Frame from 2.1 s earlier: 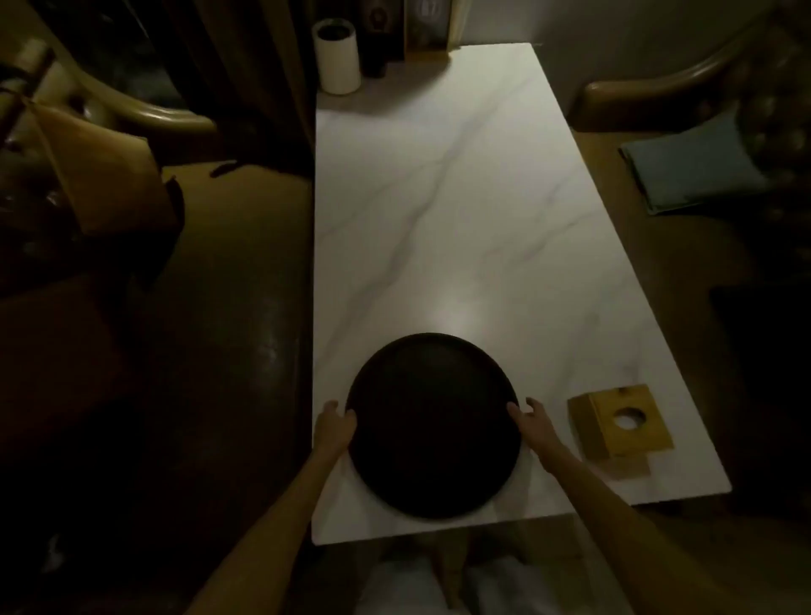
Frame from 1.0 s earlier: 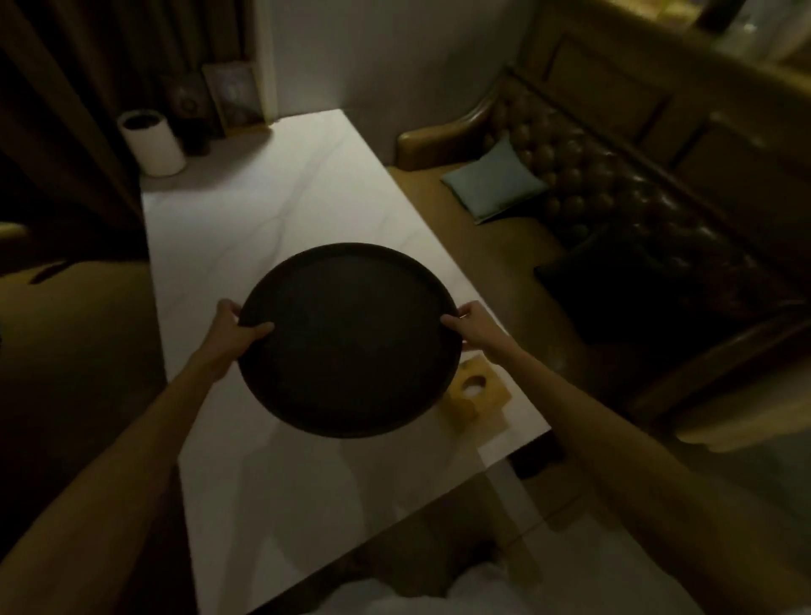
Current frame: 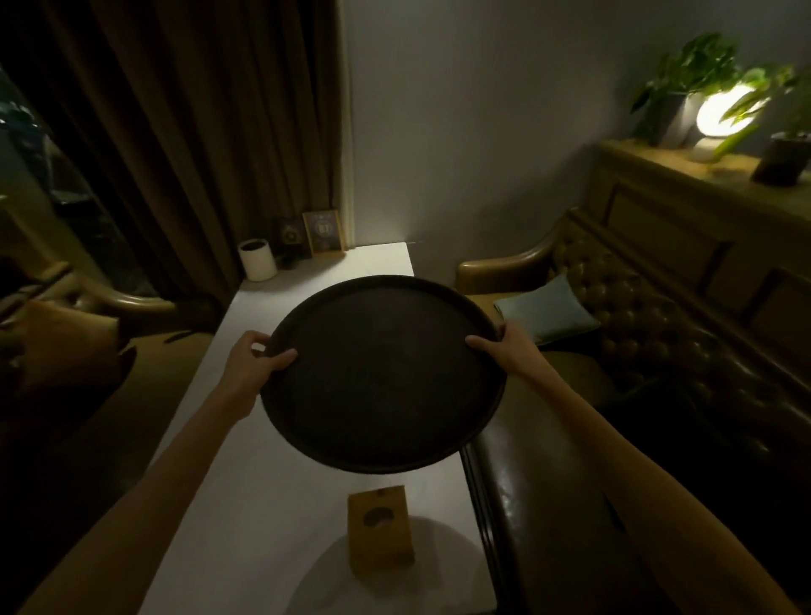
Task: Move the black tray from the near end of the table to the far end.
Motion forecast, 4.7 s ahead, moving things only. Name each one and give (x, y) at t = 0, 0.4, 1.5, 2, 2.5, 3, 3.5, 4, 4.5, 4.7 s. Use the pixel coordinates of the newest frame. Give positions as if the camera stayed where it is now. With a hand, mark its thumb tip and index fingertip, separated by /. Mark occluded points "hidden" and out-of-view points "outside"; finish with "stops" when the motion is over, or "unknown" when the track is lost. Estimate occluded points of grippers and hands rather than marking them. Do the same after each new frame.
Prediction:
round black tray: (384, 373) (346, 339) (205, 381) (260, 316) (291, 268) (320, 242) (354, 287) (330, 299) (329, 301) (329, 293)
left hand: (298, 352)/(278, 343) (270, 320)/(246, 314) (157, 371)/(140, 370) (242, 292)/(219, 301) (265, 245)/(250, 248) (297, 223)/(288, 225) (323, 276)/(318, 279) (302, 290)/(295, 293) (302, 290)/(294, 294) (319, 285)/(302, 285)
right hand: (465, 338)/(484, 340) (412, 286)/(427, 287) (251, 280)/(251, 276) (283, 238)/(284, 241) (316, 207)/(318, 206) (332, 192)/(335, 192) (359, 246)/(363, 246) (341, 259)/(345, 258) (339, 261)/(345, 259) (343, 266)/(343, 257)

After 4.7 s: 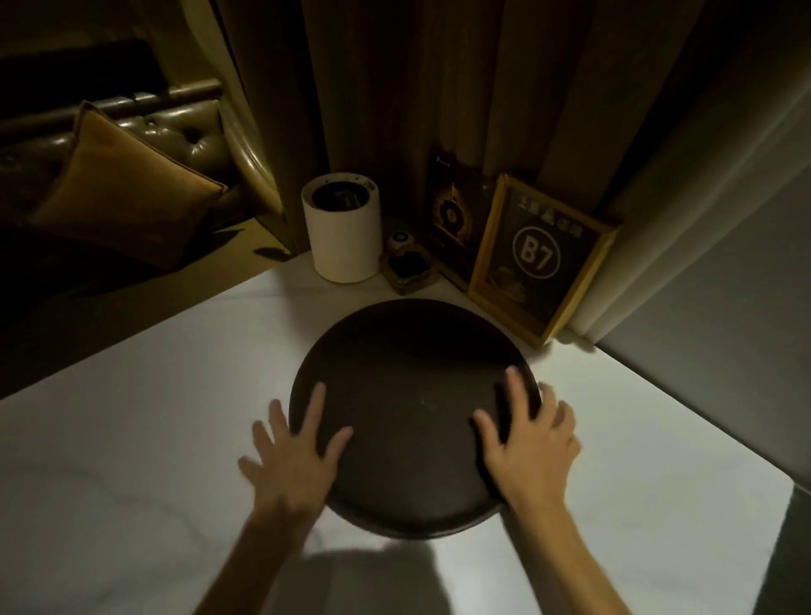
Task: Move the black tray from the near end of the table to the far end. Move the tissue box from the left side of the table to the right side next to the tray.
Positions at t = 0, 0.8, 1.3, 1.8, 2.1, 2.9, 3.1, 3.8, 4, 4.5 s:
round black tray: (416, 417) (420, 402) (420, 395) (419, 393) (418, 391) (408, 382) stops
left hand: (346, 426)/(315, 384) (260, 493)/(296, 419) (259, 470)/(283, 402) (378, 449)/(348, 410) (352, 456)/(332, 424) unknown
right hand: (482, 412)/(514, 376) (467, 451)/(490, 413) (460, 466)/(475, 422) (474, 482)/(477, 451) (487, 471)/(485, 449) unknown

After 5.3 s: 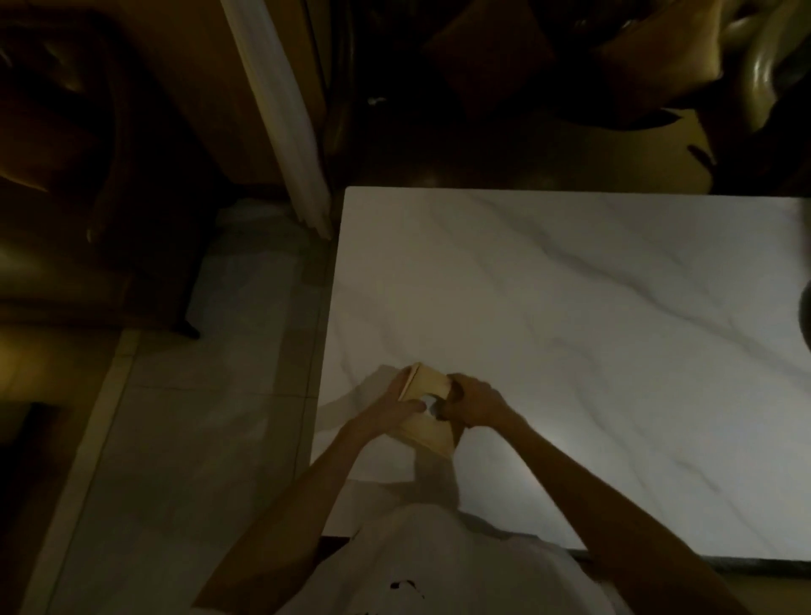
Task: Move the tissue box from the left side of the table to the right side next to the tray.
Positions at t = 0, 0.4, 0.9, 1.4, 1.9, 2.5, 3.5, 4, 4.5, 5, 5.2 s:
wooden tissue box: (427, 410) (546, 354) (792, 328) outside outside outside outside outside outside outside outside
left hand: (427, 402)/(408, 368) (560, 344)/(530, 334) outside/(796, 302) outside outside outside outside outside outside outside outside
right hand: (428, 412)/(445, 382) (604, 358)/(584, 336) outside outside outside outside outside outside outside outside outside

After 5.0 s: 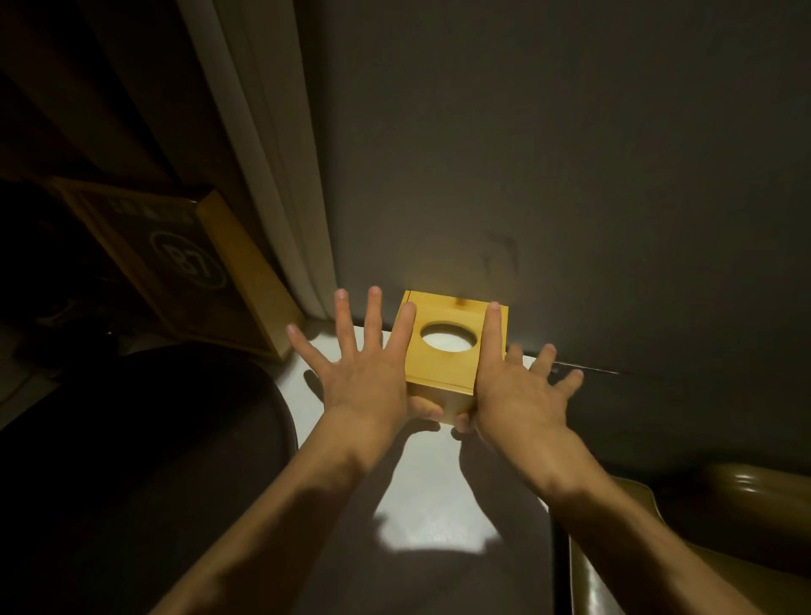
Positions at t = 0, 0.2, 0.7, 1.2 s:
left hand: (451, 400)/(410, 293) (452, 404)/(410, 290) (459, 403)/(403, 287) (450, 399)/(387, 284)

